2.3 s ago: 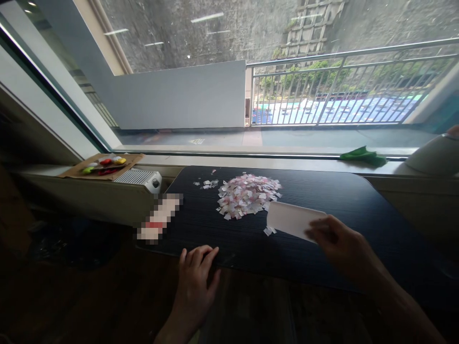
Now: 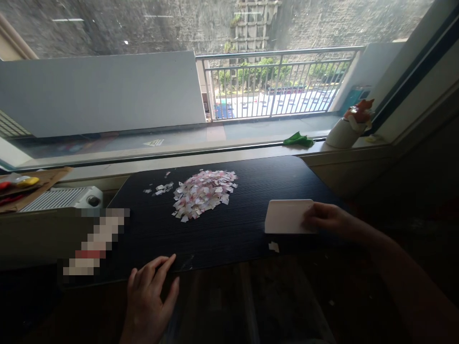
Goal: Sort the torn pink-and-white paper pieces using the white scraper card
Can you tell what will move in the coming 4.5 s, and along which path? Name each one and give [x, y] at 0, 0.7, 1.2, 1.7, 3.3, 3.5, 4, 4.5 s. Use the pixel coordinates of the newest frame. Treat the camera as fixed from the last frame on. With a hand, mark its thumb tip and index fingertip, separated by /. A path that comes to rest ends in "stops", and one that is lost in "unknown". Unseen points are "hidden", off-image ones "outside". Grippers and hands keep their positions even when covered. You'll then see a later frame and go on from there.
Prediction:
white scraper card: [288, 217] [294, 237] [279, 212] [278, 234] [242, 206] [247, 206] [246, 206] [250, 209]
small cluster of torn paper pieces: [273, 247] [266, 238] [258, 237] [255, 244] hidden hidden hidden hidden
right hand: [302, 221]/[304, 220] [311, 241]/[311, 240] [290, 218]/[294, 217] [293, 234]/[295, 234] [251, 216]/[248, 213] [256, 215]/[255, 215] stops

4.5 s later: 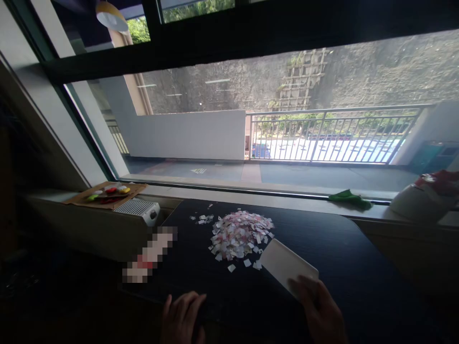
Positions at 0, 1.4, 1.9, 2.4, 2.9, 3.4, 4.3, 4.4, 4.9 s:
white scraper card: [288, 268] [279, 261] [287, 269] [284, 259] [320, 292] [325, 277] [348, 329] [351, 330] [316, 300]
small cluster of torn paper pieces: [253, 264] [253, 264] [257, 266] [260, 268] [291, 300] [308, 325] [308, 325] [308, 325] [309, 339]
right hand: [295, 280]/[294, 278] [289, 276]/[289, 274] [299, 280]/[298, 280] [295, 272]/[294, 267] [331, 295]/[327, 291] [340, 289]/[340, 285] outside outside [336, 311]/[336, 310]

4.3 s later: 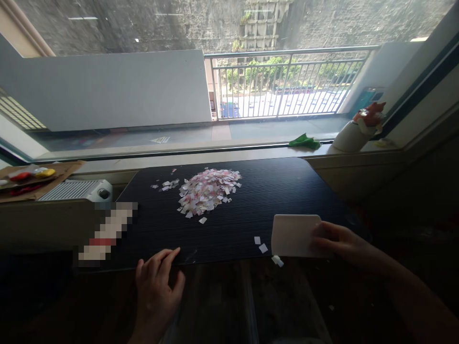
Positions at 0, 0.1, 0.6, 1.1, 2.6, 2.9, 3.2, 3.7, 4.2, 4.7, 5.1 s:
white scraper card: [296, 235] [297, 235] [275, 224] [293, 237] [227, 209] [231, 205] [238, 205] [243, 203] [244, 214] [268, 211] [271, 205]
torn paper square: [203, 220] [203, 220] [203, 220] [203, 220] [203, 220] [203, 220] [203, 220] [203, 220] [216, 228] [250, 227] [272, 241]
right hand: [312, 241]/[313, 239] [311, 239]/[314, 238] [288, 227]/[289, 226] [307, 240]/[312, 241] [239, 212]/[237, 210] [241, 210]/[241, 208] [248, 211]/[247, 208] [253, 209]/[253, 207] [258, 219]/[258, 218] [279, 217]/[280, 215] [280, 209]/[282, 207]

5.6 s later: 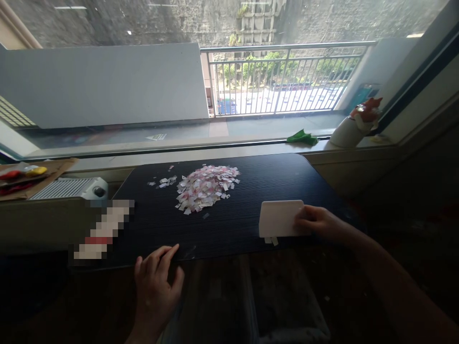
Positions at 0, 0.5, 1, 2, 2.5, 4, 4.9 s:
white scraper card: [281, 218] [293, 229] [293, 226] [227, 202] [221, 228] [236, 231] [250, 188]
torn paper square: [275, 241] [283, 254] hidden hidden hidden hidden hidden
right hand: [294, 223]/[296, 223] [307, 235]/[311, 235] [304, 231]/[308, 233] [235, 206]/[237, 205] [233, 230]/[236, 230] [247, 233]/[247, 233] [256, 195]/[259, 194]

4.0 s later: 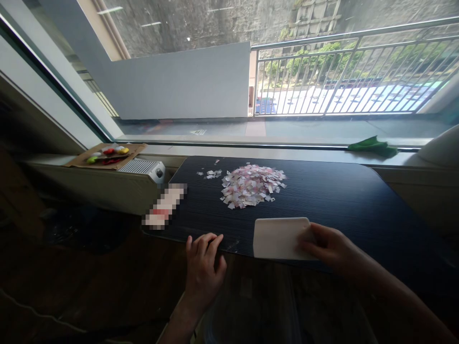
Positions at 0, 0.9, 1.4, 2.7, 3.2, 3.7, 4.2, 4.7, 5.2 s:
white scraper card: [282, 238] [301, 195] [295, 194] [299, 197] [292, 208] [296, 212] [303, 218] [296, 218] [319, 225]
right hand: [296, 244]/[296, 243] [310, 205]/[311, 204] [307, 202]/[307, 201] [310, 206]/[309, 207] [304, 215]/[302, 214] [305, 224]/[304, 223] [311, 227]/[312, 227] [312, 228]/[310, 230] [332, 234]/[331, 236]

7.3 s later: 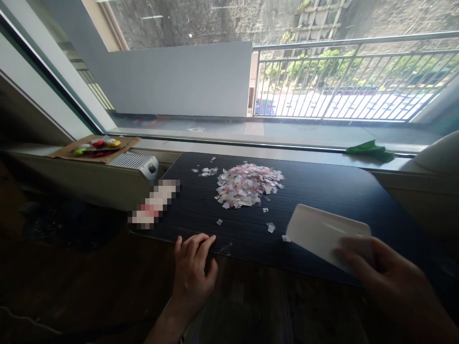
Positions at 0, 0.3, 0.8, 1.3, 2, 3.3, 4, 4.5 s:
white scraper card: [328, 237] [305, 224] [310, 236] [330, 238] [320, 221] [335, 247] [298, 232] [233, 211]
torn paper square: [286, 238] [288, 237] hidden hidden [301, 238] hidden hidden hidden
right hand: [332, 246]/[332, 245] [316, 235]/[315, 234] [320, 246]/[318, 245] [345, 250]/[344, 250] [335, 231]/[337, 227] [356, 257]/[356, 257] [306, 245]/[310, 247] [248, 214]/[252, 216]

